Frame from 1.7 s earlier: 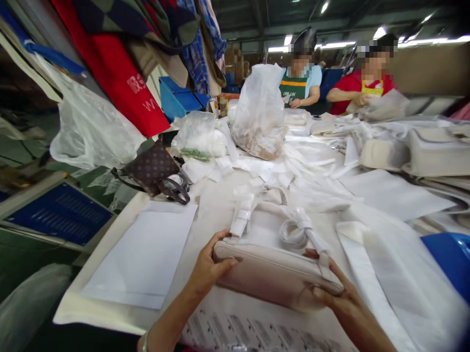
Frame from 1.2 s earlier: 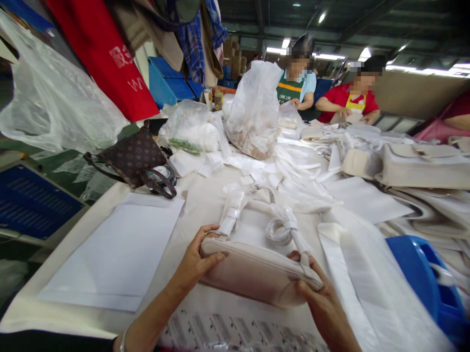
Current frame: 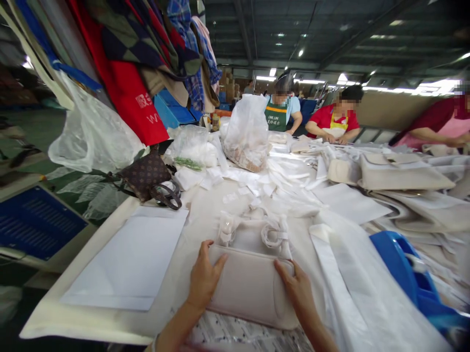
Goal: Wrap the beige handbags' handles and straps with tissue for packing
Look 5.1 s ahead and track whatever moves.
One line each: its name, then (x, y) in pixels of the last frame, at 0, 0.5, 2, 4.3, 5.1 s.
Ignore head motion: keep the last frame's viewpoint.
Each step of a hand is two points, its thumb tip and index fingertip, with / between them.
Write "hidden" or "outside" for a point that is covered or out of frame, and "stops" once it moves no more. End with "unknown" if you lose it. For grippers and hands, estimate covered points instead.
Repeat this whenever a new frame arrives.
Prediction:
beige handbag: (250, 278) (254, 285) (247, 278) (250, 281) (255, 256)
left hand: (222, 255)/(216, 243) (261, 269)/(261, 255) (234, 220)/(232, 206) (251, 273)/(261, 267) (245, 276)/(263, 266)
right hand: (278, 261)/(277, 261) (280, 260)/(288, 247) (253, 254)/(245, 246) (408, 279)/(420, 285) unknown

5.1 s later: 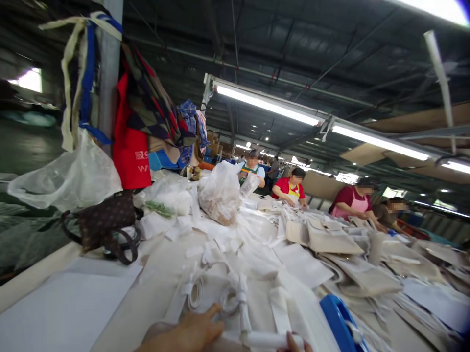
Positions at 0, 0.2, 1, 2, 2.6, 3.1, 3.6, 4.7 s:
beige handbag: (209, 332) outside outside outside outside outside (208, 351) (211, 347)
left hand: outside/(217, 348) outside/(217, 349) outside/(207, 341) (210, 296)/(217, 301) (218, 286)/(226, 289) (222, 285)/(226, 291) (222, 284)/(224, 288) (222, 284)/(223, 289)

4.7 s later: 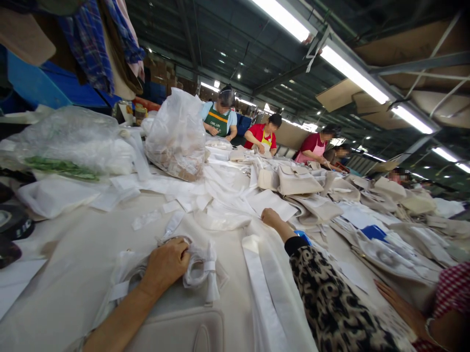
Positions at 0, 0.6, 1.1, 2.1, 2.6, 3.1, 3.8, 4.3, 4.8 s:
beige handbag: (173, 325) (169, 331) (171, 322) (170, 331) (171, 332) (168, 341) (170, 334) stops
right hand: (260, 219)/(262, 217) (271, 215)/(269, 215) (260, 216)/(263, 213) (260, 218)/(262, 215) (271, 218)/(273, 218) (301, 224)/(302, 222) (266, 223)/(269, 218) (260, 220)/(265, 218) (265, 208)/(268, 209)

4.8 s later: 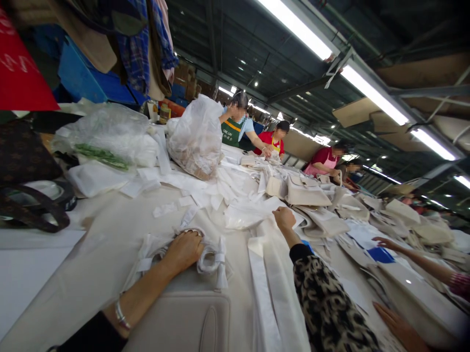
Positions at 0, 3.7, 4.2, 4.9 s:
beige handbag: (182, 315) (174, 322) (174, 341) (166, 328)
wide translucent tissue strip: (251, 212) hidden hidden (189, 229)
left hand: (199, 244)/(200, 246) (176, 229)/(181, 232) (171, 222)/(177, 218) (178, 230)/(186, 222)

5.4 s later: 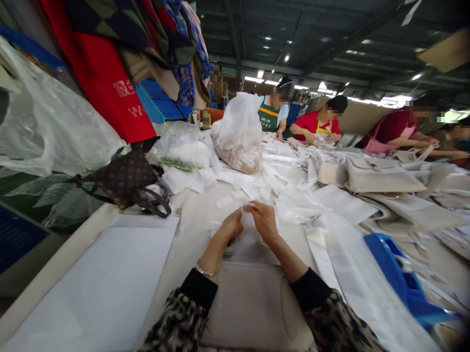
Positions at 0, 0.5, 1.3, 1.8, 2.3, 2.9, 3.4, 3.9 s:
beige handbag: (251, 295) (247, 302) (253, 304) (254, 301) (254, 310) stops
wide translucent tissue strip: (248, 231) (253, 257) (266, 323) (266, 320) (260, 325) (257, 323) (251, 276) (251, 272)
left hand: (239, 224)/(247, 212) (242, 224)/(250, 217) (249, 270)/(266, 269) (255, 329)/(263, 295) (255, 336)/(266, 300) (254, 339)/(266, 299) (242, 324)/(256, 277) (242, 313)/(257, 276)
right hand: (247, 207)/(242, 208) (260, 257)/(240, 258) (263, 318)/(247, 311) outside outside outside (252, 296)/(248, 296) (254, 289)/(251, 290)

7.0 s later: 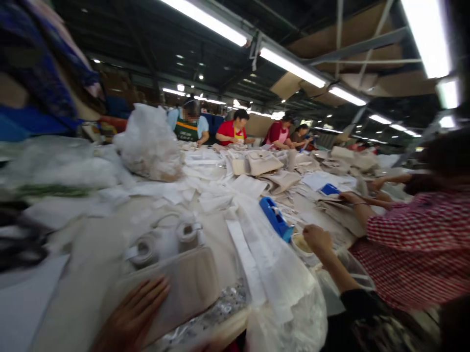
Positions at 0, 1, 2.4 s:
right hand: (306, 231)/(303, 235) (167, 270)/(172, 273) (171, 242)/(167, 243)

